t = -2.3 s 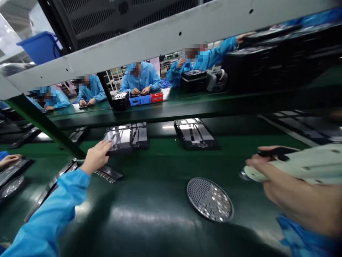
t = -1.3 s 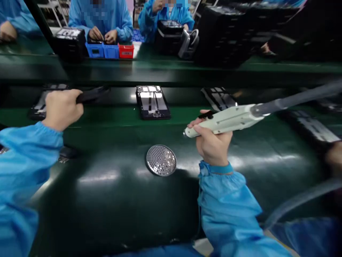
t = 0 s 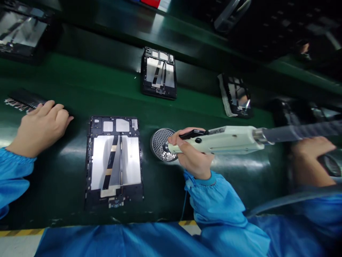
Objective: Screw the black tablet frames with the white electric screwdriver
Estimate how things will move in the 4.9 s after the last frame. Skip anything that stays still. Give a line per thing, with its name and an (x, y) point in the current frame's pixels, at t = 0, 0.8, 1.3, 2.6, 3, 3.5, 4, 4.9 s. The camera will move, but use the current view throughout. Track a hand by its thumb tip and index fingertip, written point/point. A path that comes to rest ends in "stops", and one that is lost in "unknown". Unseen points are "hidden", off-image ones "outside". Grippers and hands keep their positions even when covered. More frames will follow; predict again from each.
white electric screwdriver: (219, 141) (260, 146) (245, 138) (247, 139) (255, 134) (191, 115) (173, 115) (223, 146)
left hand: (72, 118)/(66, 120) (135, 121)/(135, 123) (136, 139)/(134, 128) (134, 133)/(133, 132) (132, 138)/(136, 126) (140, 154)/(142, 140) (140, 153)/(143, 140) (140, 153)/(144, 144)
right hand: (176, 138)/(180, 135) (198, 138)/(208, 130) (197, 131)/(206, 123) (197, 132)/(206, 122) (198, 128)/(219, 106) (157, 121)/(160, 108) (150, 121)/(151, 110) (180, 140)/(188, 131)

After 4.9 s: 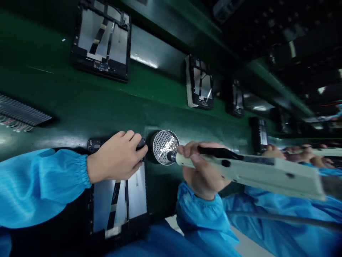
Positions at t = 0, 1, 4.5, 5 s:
white electric screwdriver: (250, 171) (257, 179) hidden (309, 138)
black tablet frame: (103, 39) (103, 39) (181, 179) (185, 194)
left hand: (141, 161)/(143, 148) (143, 168)/(143, 149) (196, 192)/(190, 181) (123, 145)/(110, 145)
right hand: (193, 154)/(205, 147) (194, 160)/(212, 148) unknown

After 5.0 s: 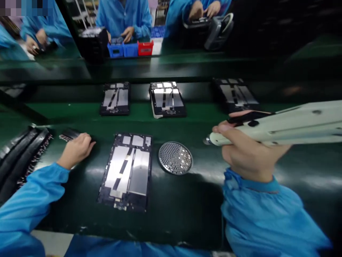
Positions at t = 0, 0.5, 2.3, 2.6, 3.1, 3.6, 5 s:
white electric screwdriver: (278, 127) hidden (211, 145) (205, 145) (203, 145) (202, 144) (164, 129)
left hand: (95, 145)/(91, 145) (93, 144)/(92, 145) (150, 174)/(150, 158) stops

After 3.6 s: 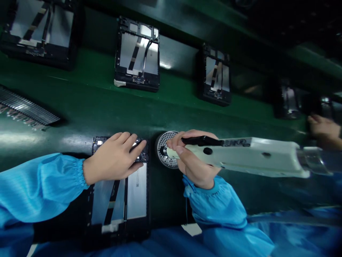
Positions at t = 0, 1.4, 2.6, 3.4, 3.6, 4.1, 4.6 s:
white electric screwdriver: (240, 156) (215, 133) (200, 136) (260, 179) (262, 174) (246, 165) (241, 180)
right hand: (175, 146)/(185, 137) (155, 133)/(159, 121) (154, 134)/(160, 124) (200, 157)/(218, 147) (191, 154)/(206, 146) (184, 148)/(196, 145) (185, 155)/(205, 144)

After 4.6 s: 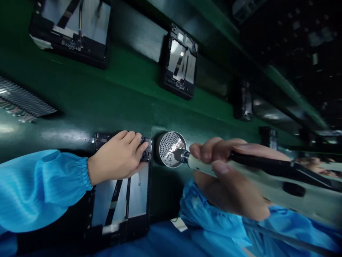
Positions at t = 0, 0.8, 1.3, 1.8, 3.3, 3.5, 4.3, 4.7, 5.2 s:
white electric screwdriver: (273, 186) (213, 169) (262, 163) (304, 159) (266, 124) (275, 127) (326, 144) (258, 157) (239, 157)
black tablet frame: (120, 188) (120, 188) (120, 188) (120, 200) outside stops
black tablet frame: (74, 23) (74, 23) (74, 23) (74, 23) outside outside (112, 160) (113, 163) (113, 163)
left hand: (146, 162)/(145, 143) (148, 162)/(146, 145) (148, 162)/(144, 146) (134, 185)/(136, 159) (31, 29)/(24, 8) outside (124, 193)/(128, 179) (55, 116)/(41, 96) (57, 112)/(42, 111)
right hand: (204, 158)/(236, 150) (164, 154)/(173, 145) unknown

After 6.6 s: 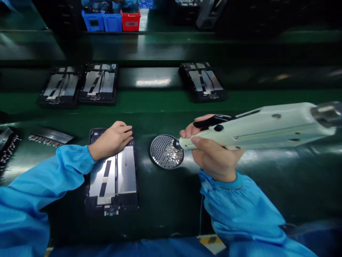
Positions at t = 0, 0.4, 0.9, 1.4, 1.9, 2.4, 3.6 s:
white electric screwdriver: (254, 128) (240, 130) (188, 138) (159, 132) (153, 135) (203, 153) (170, 148)
left hand: (133, 137)/(133, 136) (130, 147)/(133, 134) (142, 170)/(141, 153) stops
right hand: (191, 136)/(200, 122) (187, 134)/(196, 121) (157, 130)/(164, 115) (139, 139)/(136, 129) (136, 141)/(133, 134) (172, 152)/(173, 141) (156, 150)/(152, 136)

